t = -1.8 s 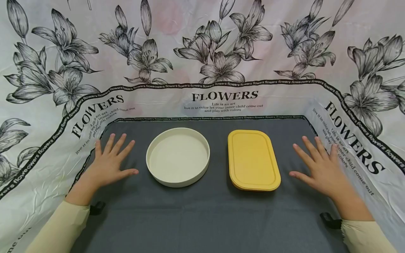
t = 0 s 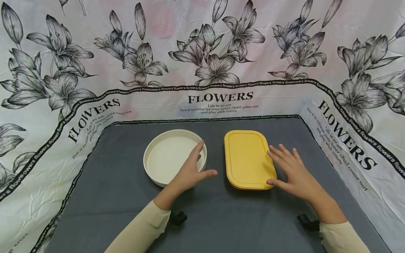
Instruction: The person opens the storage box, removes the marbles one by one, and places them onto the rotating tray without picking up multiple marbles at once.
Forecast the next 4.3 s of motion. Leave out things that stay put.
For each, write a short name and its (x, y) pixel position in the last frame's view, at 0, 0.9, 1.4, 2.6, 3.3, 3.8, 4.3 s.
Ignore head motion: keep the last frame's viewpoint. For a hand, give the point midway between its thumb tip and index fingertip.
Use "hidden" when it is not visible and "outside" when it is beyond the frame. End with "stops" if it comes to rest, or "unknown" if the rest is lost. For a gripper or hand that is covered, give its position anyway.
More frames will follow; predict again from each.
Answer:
yellow storage box lid: (250, 160) (250, 160) (249, 160) (252, 153) (277, 131) (293, 136) (302, 144)
left hand: (214, 155) (232, 168) (236, 168) (236, 170) stops
right hand: (270, 167) (256, 174) (250, 181) (265, 166) (302, 141) (319, 140) (329, 152)

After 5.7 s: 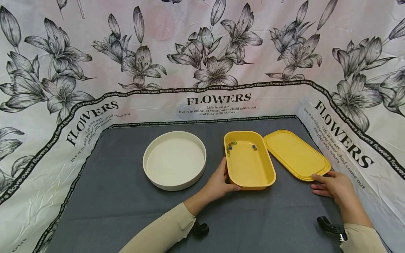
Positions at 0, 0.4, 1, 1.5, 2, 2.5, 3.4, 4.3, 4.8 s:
left hand: (238, 170) (235, 170) (229, 165) (205, 163) (175, 160) (160, 158) (153, 165) stops
right hand: (317, 174) (322, 172) (305, 153) (281, 142) (255, 137) (240, 142) (233, 153) stops

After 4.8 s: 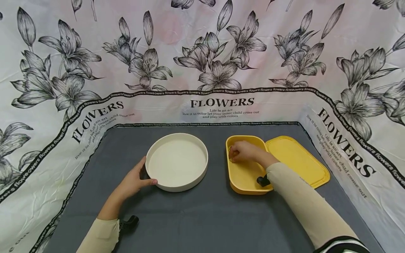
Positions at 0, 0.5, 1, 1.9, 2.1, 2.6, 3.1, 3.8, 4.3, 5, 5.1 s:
yellow-green glass marble: hidden (233, 148) (228, 140) (191, 140) (183, 143) (175, 151) (174, 161) (178, 178) stops
right hand: (234, 159) (236, 150) (230, 141) (196, 142) (190, 144) (182, 149) (182, 158) (193, 148) (219, 141) (234, 148) (234, 151)

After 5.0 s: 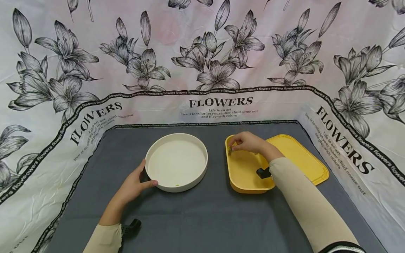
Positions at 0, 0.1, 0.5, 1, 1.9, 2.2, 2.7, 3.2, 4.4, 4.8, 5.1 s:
dark green glass marble: hidden hidden hidden hidden (230, 142) (218, 140) (195, 141) (176, 150) (178, 176) stops
right hand: (233, 148) (233, 150) (234, 152) (232, 155) (232, 143) (221, 140) (198, 142) (181, 149) (185, 150) (209, 139) (224, 138)

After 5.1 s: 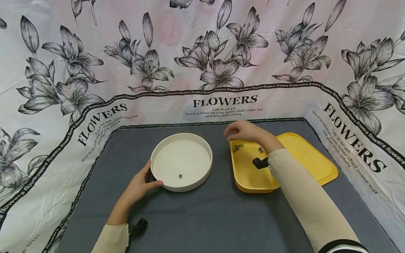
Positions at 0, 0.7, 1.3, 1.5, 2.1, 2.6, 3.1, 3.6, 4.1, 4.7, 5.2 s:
reddish-orange glass marble: (235, 146) hidden hidden hidden hidden (236, 143) (229, 141) (212, 139) (192, 141) (179, 151) (179, 155)
right hand: (228, 138) (238, 147) (238, 152) (237, 151) (237, 152) (238, 143) (231, 141) (215, 140) (196, 141) (184, 150) (185, 155)

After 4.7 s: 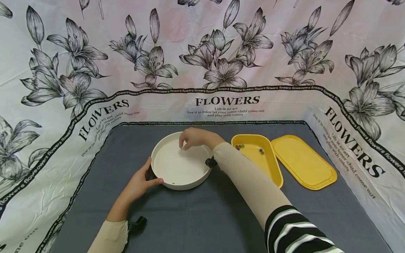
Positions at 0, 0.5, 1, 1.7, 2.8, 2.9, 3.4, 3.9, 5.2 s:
reddish-orange glass marble: (182, 148) (183, 153) (176, 181) stops
green glass marble: (242, 146) (242, 146) (242, 146) (242, 146) hidden hidden hidden (238, 144) (209, 136)
right hand: (186, 148) (187, 153) (190, 145) (228, 135) (238, 149) (238, 150) (238, 150) (239, 146) (211, 137)

